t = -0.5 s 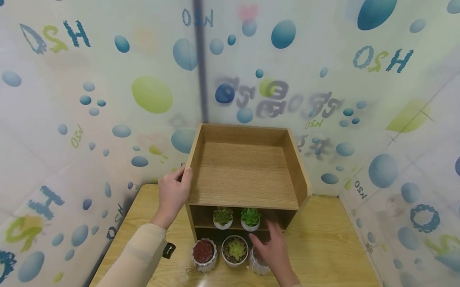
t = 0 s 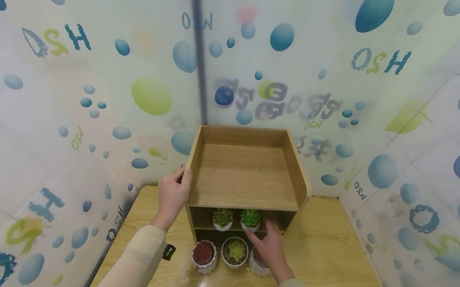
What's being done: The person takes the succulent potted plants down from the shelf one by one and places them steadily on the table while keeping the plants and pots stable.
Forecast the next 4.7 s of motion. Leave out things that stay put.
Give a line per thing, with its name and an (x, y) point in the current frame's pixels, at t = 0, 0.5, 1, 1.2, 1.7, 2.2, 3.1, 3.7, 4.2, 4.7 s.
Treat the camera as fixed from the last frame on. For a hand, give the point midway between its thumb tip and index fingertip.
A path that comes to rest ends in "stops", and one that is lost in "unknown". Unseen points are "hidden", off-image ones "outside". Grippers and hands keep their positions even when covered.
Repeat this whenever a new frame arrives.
bright green succulent in small white pot: (250, 220) (250, 220) (250, 221) (250, 221) (251, 221) (256, 226) (266, 234) (274, 238) (279, 241) (286, 244)
right hand: (250, 224) (248, 221) (247, 220) (247, 221) (248, 222) (250, 228) (260, 235) (269, 239) (275, 241) (280, 245)

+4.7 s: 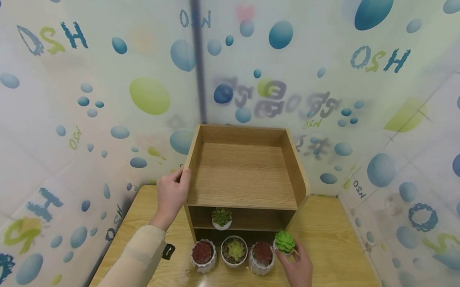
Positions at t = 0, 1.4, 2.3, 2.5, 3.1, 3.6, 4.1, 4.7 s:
bright green succulent in small white pot: (285, 243) (290, 253) (288, 259) (287, 259) (285, 260) stops
right hand: (280, 244) (286, 255) (283, 260) (282, 261) (278, 262) (277, 260) (283, 266) (289, 254)

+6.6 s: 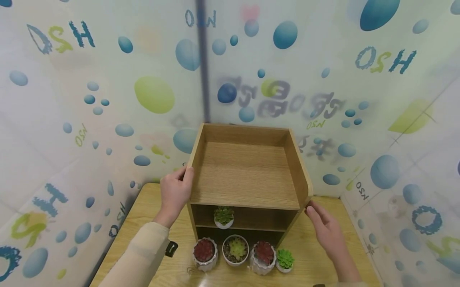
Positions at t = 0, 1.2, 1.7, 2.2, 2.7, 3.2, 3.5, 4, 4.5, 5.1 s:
left hand: (187, 165) (188, 166) (188, 166) (188, 166) (187, 166) (188, 166) (188, 166) (187, 165) (185, 174) (182, 186)
right hand: (306, 204) (308, 180) (304, 181) (303, 187) (306, 188) stops

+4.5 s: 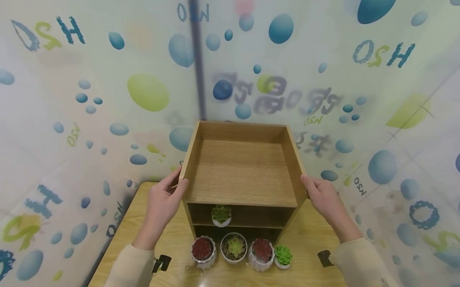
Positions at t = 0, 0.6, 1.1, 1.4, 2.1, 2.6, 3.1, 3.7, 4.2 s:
left hand: (180, 173) (177, 186) (177, 197) (180, 204) (193, 210) (199, 214) (207, 214) (214, 213) (217, 212)

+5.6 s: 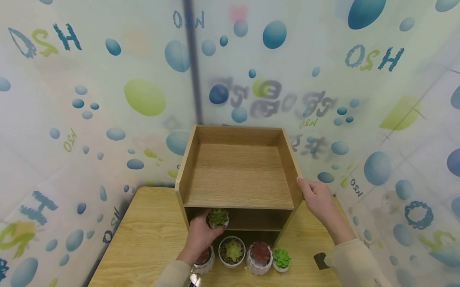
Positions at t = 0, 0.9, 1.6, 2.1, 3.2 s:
olive green succulent in small white pot: (218, 219) (216, 223) (213, 233) (211, 240) (216, 257)
left hand: (216, 217) (215, 223) (213, 233) (212, 241) (216, 260)

